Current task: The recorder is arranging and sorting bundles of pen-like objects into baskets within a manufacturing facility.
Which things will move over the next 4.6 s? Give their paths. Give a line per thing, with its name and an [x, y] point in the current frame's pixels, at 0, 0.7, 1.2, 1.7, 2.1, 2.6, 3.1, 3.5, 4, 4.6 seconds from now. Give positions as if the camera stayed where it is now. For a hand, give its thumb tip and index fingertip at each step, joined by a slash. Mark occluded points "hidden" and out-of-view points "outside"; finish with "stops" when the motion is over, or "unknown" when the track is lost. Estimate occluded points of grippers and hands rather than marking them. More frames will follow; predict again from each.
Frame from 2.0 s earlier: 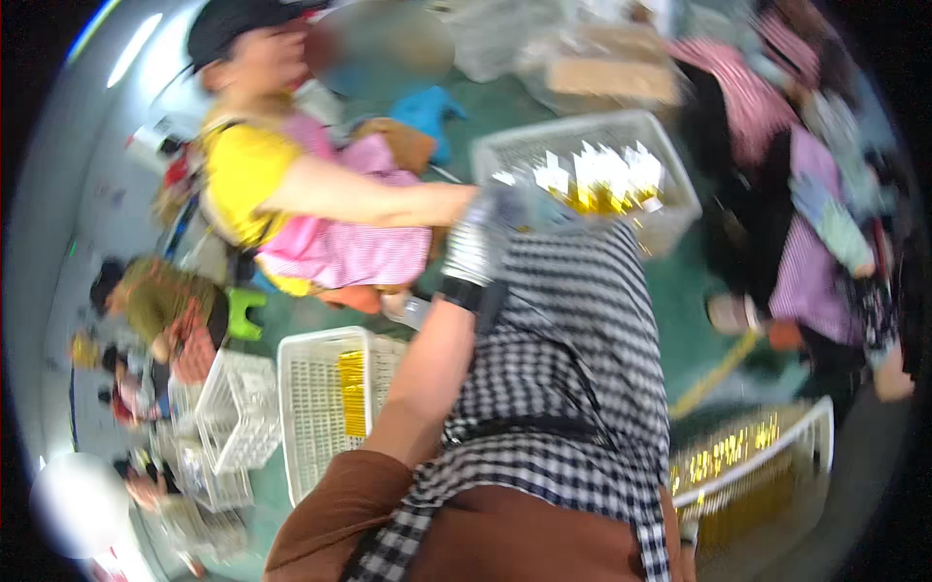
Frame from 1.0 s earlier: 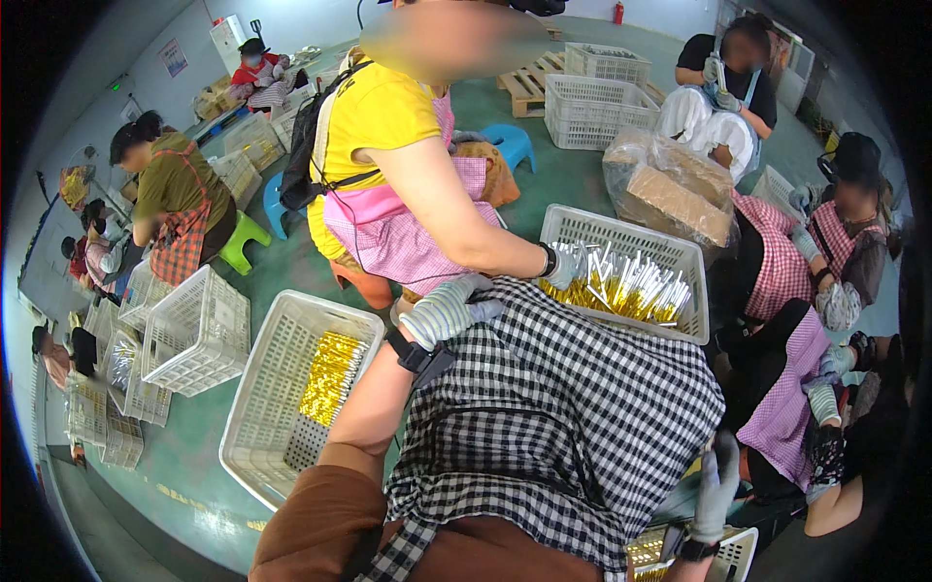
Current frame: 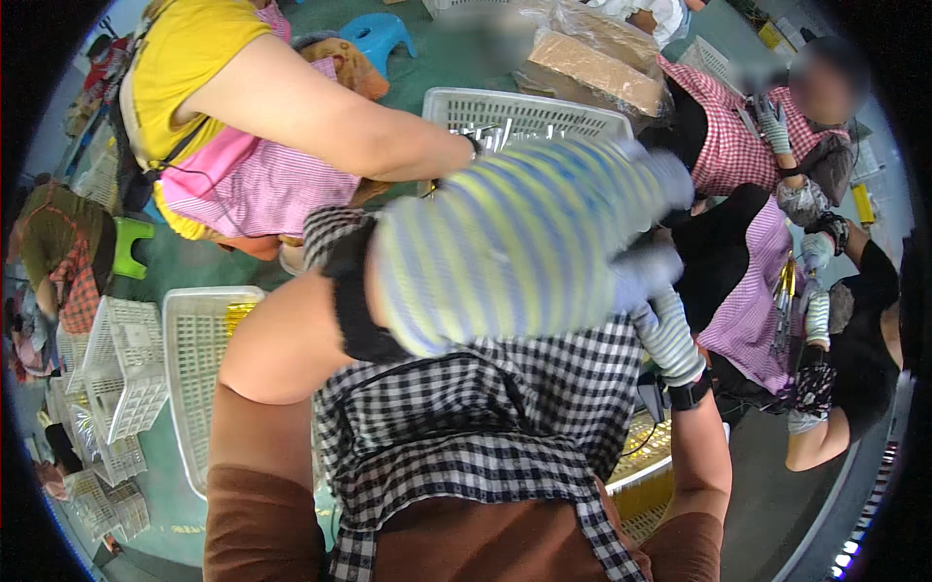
bundle of gold pens with silver caps: hidden hidden hidden hidden hidden hidden [608, 129] [598, 84] [489, 139] [454, 154]
left hand: [632, 255]/[646, 182] [541, 159]/[533, 146] [535, 152]/[529, 137] [534, 161]/[527, 143] [532, 159]/[524, 142] [528, 151]/[518, 141] [535, 144]/[524, 124] [603, 144]/[579, 102] [522, 74]/[524, 85] [483, 79]/[484, 94]
right hand: [633, 293]/[643, 258] [612, 196]/[604, 183] [580, 178]/[618, 177] [587, 173]/[605, 175] [588, 178]/[607, 176] [610, 146]/[613, 148] [635, 88]/[636, 88] [607, 48]/[590, 24] [713, 122]/[666, 60] [492, 297]/[498, 294]

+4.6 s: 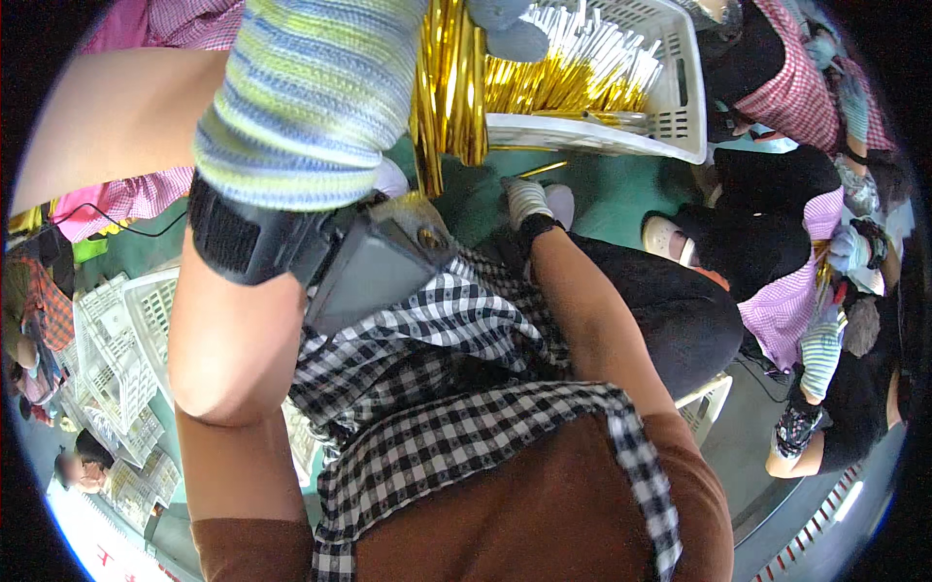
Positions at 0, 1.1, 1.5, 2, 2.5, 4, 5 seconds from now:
bundle of gold pens with silver caps: [451, 73] [511, 54] [494, 58] outside [603, 16] outside outside
small bunch of gold pens: [540, 170] [543, 156] [499, 200] [544, 249] [785, 41] [706, 32] [736, 27]
left hand: outside outside/[548, 5] outside outside [688, 104]/[660, 69] [649, 67]/[634, 31] [664, 40]/outside
right hand: [501, 198]/[508, 194] [504, 173]/[510, 180] [508, 196]/[508, 194] [539, 220]/[531, 233] [760, 43]/[713, 27] outside [789, 23]/[743, 2]

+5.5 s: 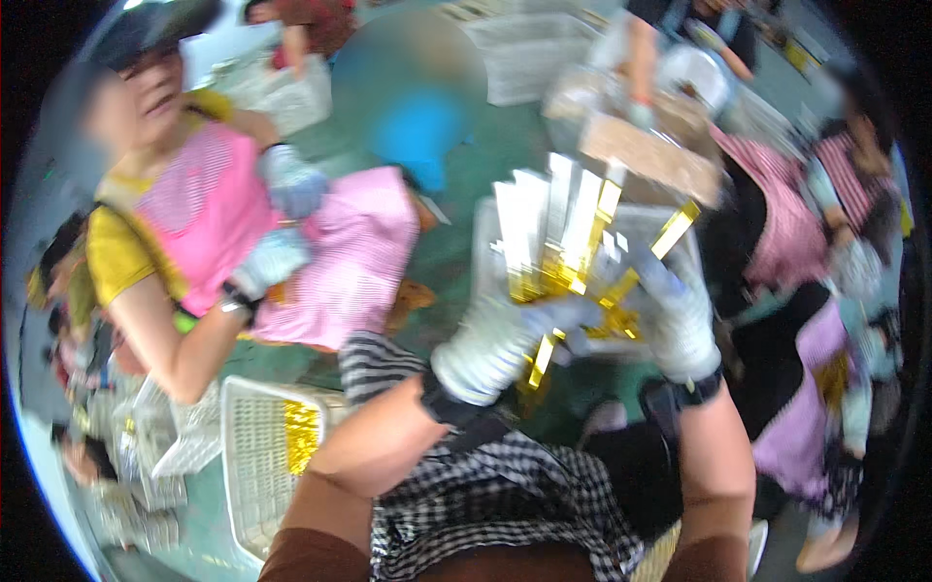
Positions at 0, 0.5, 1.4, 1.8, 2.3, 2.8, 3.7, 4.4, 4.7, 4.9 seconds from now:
bundle of gold pens with silver caps: [545, 262] [590, 289] [578, 294] [587, 304] [552, 273] [569, 279] [545, 247] [540, 254] [551, 236] [556, 227]
small bunch of gold pens: [648, 259] [585, 287] [688, 292] [732, 281] [708, 326] [614, 385] [600, 367] [599, 355] stops
left hand: [592, 308]/[589, 277] [603, 318]/[607, 297] [619, 329]/[611, 326] [620, 336]/[614, 335] [599, 299]/[596, 283] [605, 289]/[605, 276] [568, 241]/[571, 232] [569, 246]/[567, 238] [581, 239]/[576, 230] [580, 227]/[577, 220]
right hand: [647, 253]/[633, 242] [623, 292]/[611, 259] [675, 279]/[660, 263] [690, 276]/[674, 261] [699, 310]/[691, 297] [616, 376]/[611, 380] [575, 402]/[592, 381] [579, 386]/[586, 369] [587, 386]/[585, 382] [561, 396]/[557, 388]

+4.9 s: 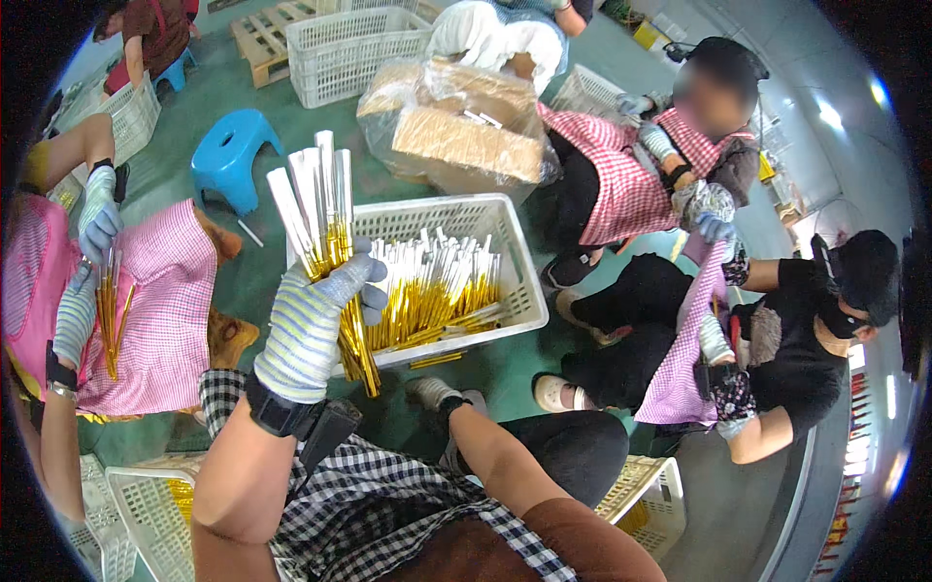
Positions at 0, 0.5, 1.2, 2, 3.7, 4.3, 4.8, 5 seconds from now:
bundle of gold pens with silver caps: [335, 262] [322, 257] [333, 241] [327, 386] [530, 517] [433, 567] [437, 571] [446, 573]
left hand: [360, 258]/[361, 245] [346, 240]/[350, 236] [358, 218]/[367, 215] [340, 416]/[344, 389] [501, 579]/[494, 566] outside/[398, 545] [395, 578]/[404, 557] [412, 574]/[422, 554]
right hand: [415, 401]/[409, 394] [410, 475]/[399, 468] [593, 388]/[594, 358] [541, 389]/[555, 371] [488, 548]/[484, 527] [463, 566]/[451, 542] [481, 569]/[478, 553] [483, 563]/[486, 549]

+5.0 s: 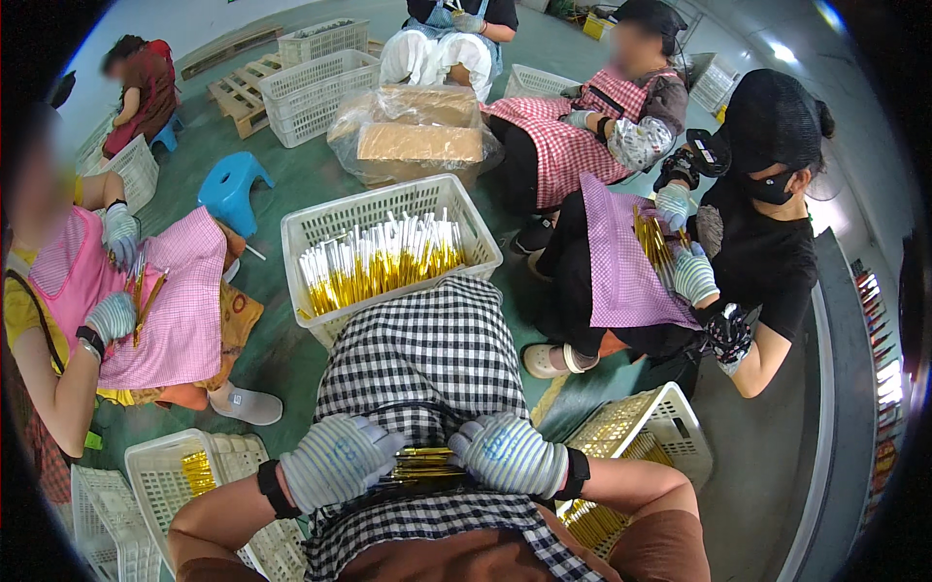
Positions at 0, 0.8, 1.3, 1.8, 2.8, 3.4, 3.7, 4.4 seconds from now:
bundle of gold pens with silver caps: [419, 464] [406, 462] [399, 470] stops
bunch of silver and gold caps: hidden hidden hidden [351, 453] [288, 438] [364, 488] [385, 504] [329, 466]
gold pen with white tip: hidden hidden [492, 415] [416, 417] stops
gold pen with white tip: hidden hidden hidden hidden [497, 402] [429, 413] stops
left hand: [387, 467]/[395, 442] [385, 474]/[391, 463] [310, 406]/[301, 403] [352, 466]/[350, 449] [307, 461]/[310, 442] [362, 496]/[356, 476] [370, 496]/[368, 483] [335, 485]/[329, 473]
right hand: [459, 458]/[462, 445] [452, 460]/[447, 442] [500, 426]/[507, 419] [457, 448]/[452, 435] [513, 408]/[500, 389] [448, 468]/[442, 454] [442, 471]/[438, 454] [455, 437]/[447, 419]

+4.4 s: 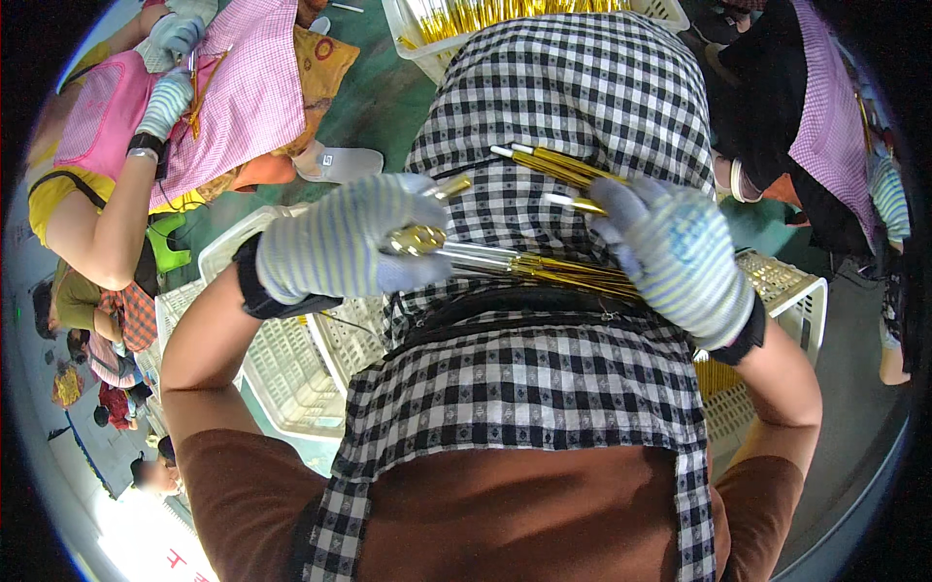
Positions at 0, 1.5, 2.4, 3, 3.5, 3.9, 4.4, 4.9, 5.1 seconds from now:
bunch of silver and gold caps: [417, 237] [362, 197] [502, 304] [359, 220] [432, 294] [456, 306] [514, 315] [483, 284] [497, 289]
left hand: [420, 268]/[416, 248] [386, 221]/[387, 192] [472, 288]/[482, 264] [382, 238]/[383, 192] [432, 306]/[444, 278] [455, 309]/[471, 290] [487, 298]/[500, 279] [466, 309]/[476, 270] [469, 272]/[483, 247]
right hand: [621, 222]/[615, 191] [669, 220]/[669, 181] [591, 263]/[594, 238] [696, 219]/[686, 188] [639, 232]/[629, 177] [604, 286]/[600, 263] [595, 289]/[586, 268] [628, 261]/[633, 244] [605, 280]/[592, 255]

